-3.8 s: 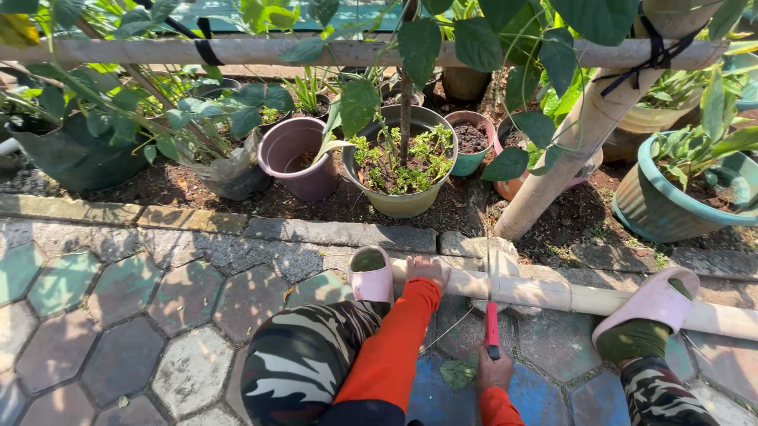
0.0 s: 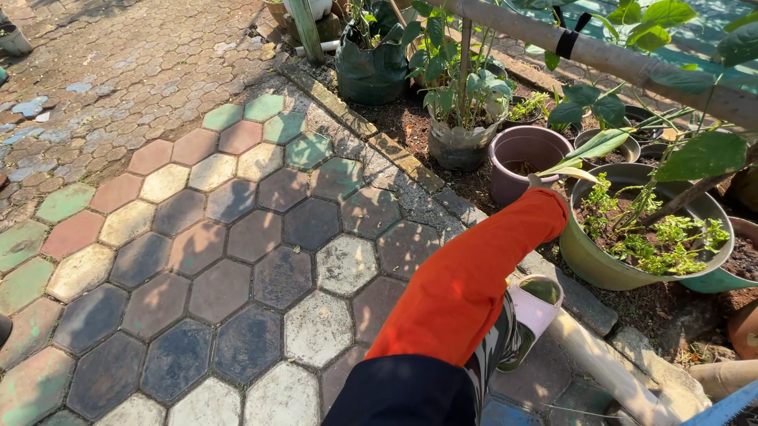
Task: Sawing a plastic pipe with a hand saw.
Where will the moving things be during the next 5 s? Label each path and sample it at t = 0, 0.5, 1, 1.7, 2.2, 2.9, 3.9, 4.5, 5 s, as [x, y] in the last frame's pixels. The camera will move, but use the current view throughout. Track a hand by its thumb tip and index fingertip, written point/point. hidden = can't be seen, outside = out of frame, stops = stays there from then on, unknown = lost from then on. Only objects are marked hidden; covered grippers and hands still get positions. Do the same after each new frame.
hand saw with red handle: hidden hidden [672, 411] outside outside outside outside outside outside
long cream-colored pipe: [616, 376] [616, 376] [616, 376] outside outside outside outside outside outside
left hand: [556, 225]/[552, 217] [566, 240]/[565, 233] [607, 283]/[611, 282] [626, 378]/[604, 358] [634, 382]/[609, 362] [627, 382]/[597, 363] [606, 373]/[587, 369] [618, 368]/[589, 368] [616, 372]/[589, 375]

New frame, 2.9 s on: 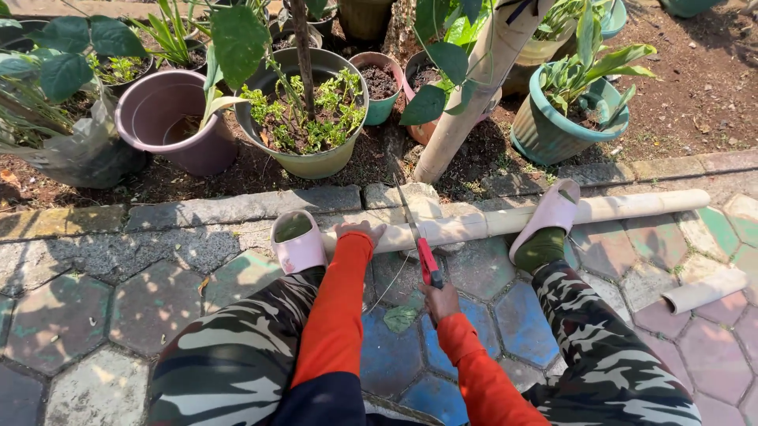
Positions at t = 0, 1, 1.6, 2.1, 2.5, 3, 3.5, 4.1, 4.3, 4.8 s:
hand saw with red handle: [422, 244] [418, 239] [421, 251] [424, 249] [423, 250] [420, 242] [418, 244] [429, 255] [431, 269] [418, 249]
left hand: [384, 227]/[364, 230] [375, 228]/[367, 235] [374, 222]/[364, 238] [375, 225]/[368, 241] [373, 227]/[362, 240] [372, 227]/[366, 241] [367, 243]/[369, 237] [374, 240]/[367, 251] [374, 236]/[362, 247] [368, 229]/[363, 244]
right hand: [419, 285]/[428, 290] [419, 281]/[427, 290] [421, 292]/[429, 299] [422, 285]/[431, 292] [422, 292]/[430, 295] [418, 282]/[426, 288] [421, 287]/[429, 293] [427, 303]/[436, 304] [429, 313]/[436, 318] [420, 296]/[427, 300]

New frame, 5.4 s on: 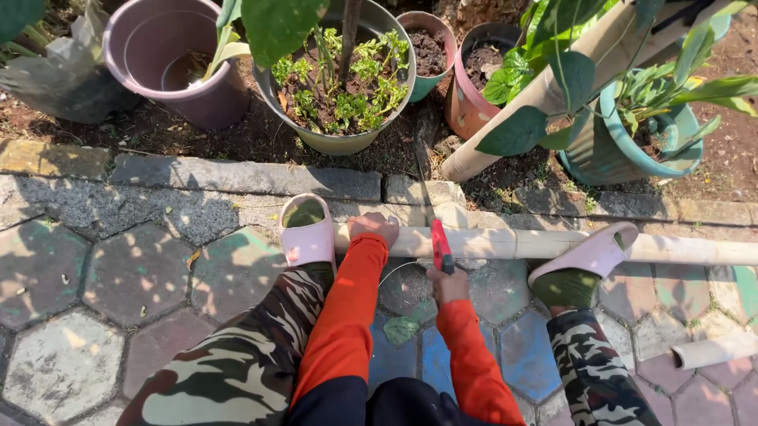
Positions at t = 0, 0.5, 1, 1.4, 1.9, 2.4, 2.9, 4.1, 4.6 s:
hand saw with red handle: [437, 226] [445, 241] [440, 249] [443, 241] [448, 237] [444, 262] [441, 237] [442, 265] [442, 265]
left hand: [389, 223]/[377, 237] [388, 222]/[378, 236] [393, 217]/[381, 231] [400, 220]/[395, 225] [408, 214]/[403, 220] [409, 215]/[400, 225] [409, 212]/[399, 222] [408, 218]/[400, 230] [406, 218]/[396, 229]
right hand: [431, 277]/[438, 281] [430, 283]/[438, 288] [434, 302]/[443, 307] [435, 292]/[444, 296] [439, 295]/[450, 300] [439, 312]/[445, 318] [428, 302]/[435, 308] [430, 305]/[433, 307] [428, 313]/[432, 317]

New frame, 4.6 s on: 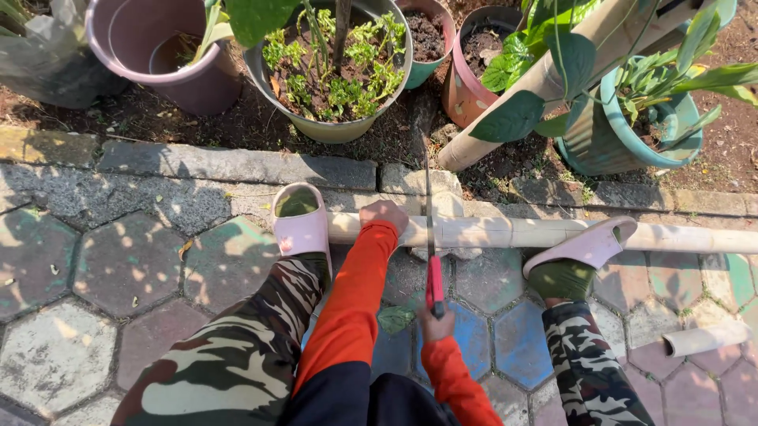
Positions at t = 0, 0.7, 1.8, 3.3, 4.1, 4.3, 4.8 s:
hand saw with red handle: [434, 258] [455, 253] [453, 242] [453, 243] [453, 234] [448, 218] [450, 229]
long cream-colored pipe: [528, 233] [545, 230] [536, 223] [546, 220] stops
left hand: [398, 211]/[387, 222] [412, 200]/[394, 220] [403, 208]/[393, 210] [413, 187]/[400, 205] [413, 189]/[400, 208] [412, 191]/[398, 210] [412, 190]/[397, 214]
right hand: [420, 306]/[424, 310] [443, 308]/[446, 313] [447, 290]/[453, 297] [446, 292]/[451, 304] [443, 278]/[451, 288] [440, 267]/[449, 276] [442, 273]/[450, 280]

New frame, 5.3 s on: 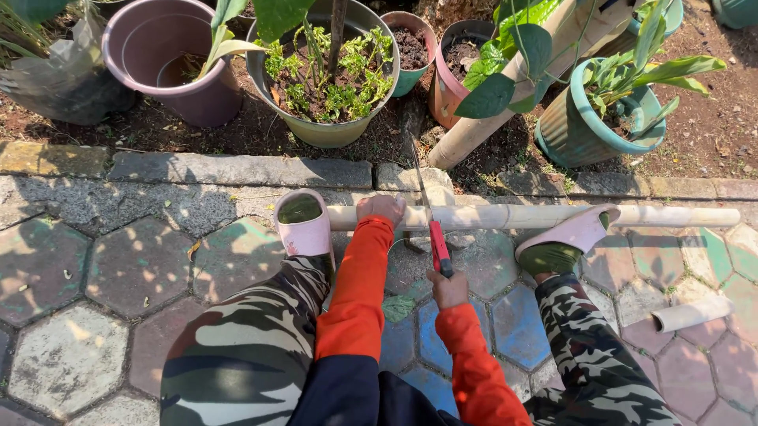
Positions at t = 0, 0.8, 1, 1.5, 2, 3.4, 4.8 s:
left hand: [399, 195]/[387, 215] [399, 196]/[387, 216] [396, 198]/[386, 214] [390, 210]/[394, 204] [392, 201]/[389, 209] [396, 194]/[384, 220] [390, 199]/[379, 214]
right hand: [428, 272]/[436, 278] [429, 278]/[436, 286] [432, 272]/[439, 280] [432, 274]/[441, 280] [428, 260]/[435, 265] [426, 264]/[434, 268] [418, 266]/[423, 267]

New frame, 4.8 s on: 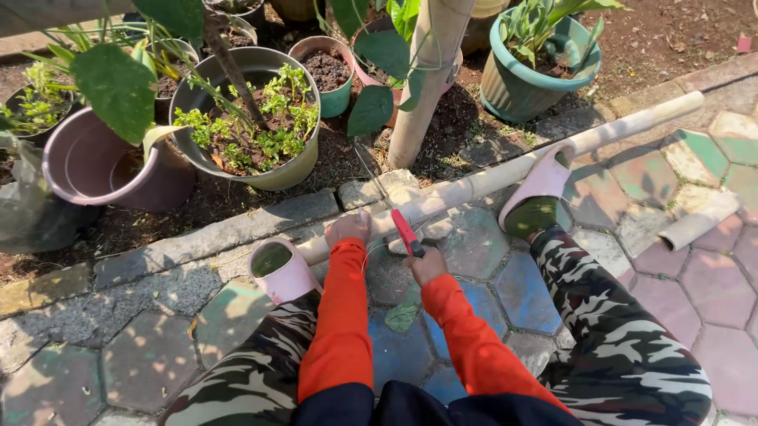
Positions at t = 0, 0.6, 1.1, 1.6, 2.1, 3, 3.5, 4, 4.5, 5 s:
hand saw with red handle: [397, 217] [406, 234] [406, 238] [391, 220] [397, 230] [405, 236] [402, 233] [405, 235] [399, 225] [406, 241]
right hand: [407, 264]/[414, 263] [417, 278]/[424, 276] [415, 271]/[425, 277] [408, 268]/[417, 267] [413, 272]/[419, 270] [419, 281]/[425, 277] [418, 279]/[423, 273] [420, 282]/[430, 281] [415, 274]/[425, 274] [417, 286]/[425, 275]

